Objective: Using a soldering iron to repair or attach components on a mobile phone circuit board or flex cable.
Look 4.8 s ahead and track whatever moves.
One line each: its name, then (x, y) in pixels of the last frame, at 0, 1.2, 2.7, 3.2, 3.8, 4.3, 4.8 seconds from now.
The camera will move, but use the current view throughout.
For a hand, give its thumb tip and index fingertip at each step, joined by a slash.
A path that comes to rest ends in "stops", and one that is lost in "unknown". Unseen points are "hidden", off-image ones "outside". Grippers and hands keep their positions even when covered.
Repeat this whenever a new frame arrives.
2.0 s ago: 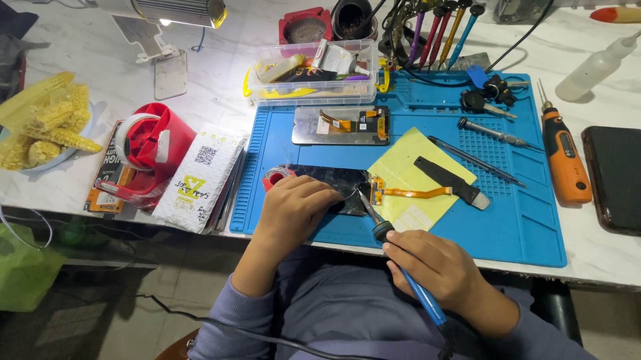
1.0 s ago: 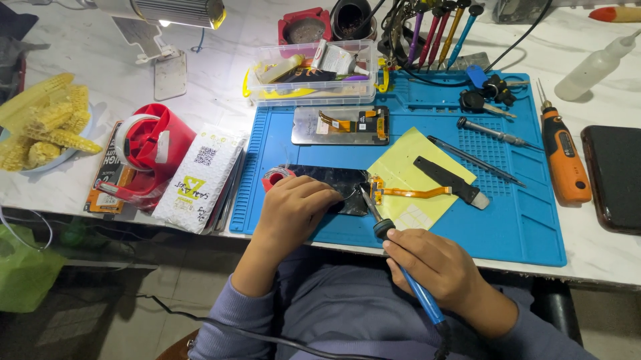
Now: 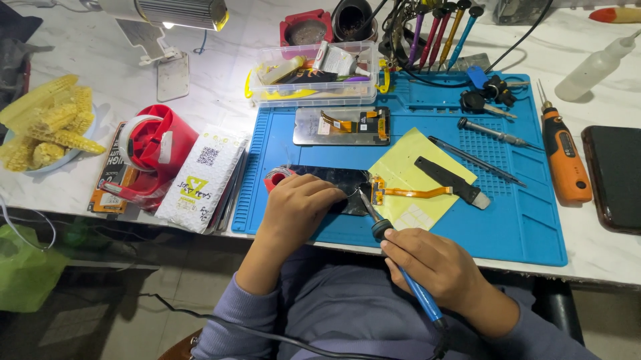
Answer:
blue-handled soldering iron: (405, 270) (407, 269) (418, 275) (417, 276) (419, 276) (419, 275) (422, 280)
left hand: (336, 190)/(342, 198) (328, 186)/(331, 189) (342, 220)/(342, 160) (340, 222)/(354, 164) (344, 215)/(345, 176) stops
right hand: (386, 259)/(383, 246) (390, 258)/(388, 245) (402, 262)/(400, 250) (402, 263)/(399, 250) (402, 262)/(400, 250) (400, 260)/(400, 249) (403, 264)/(402, 254)

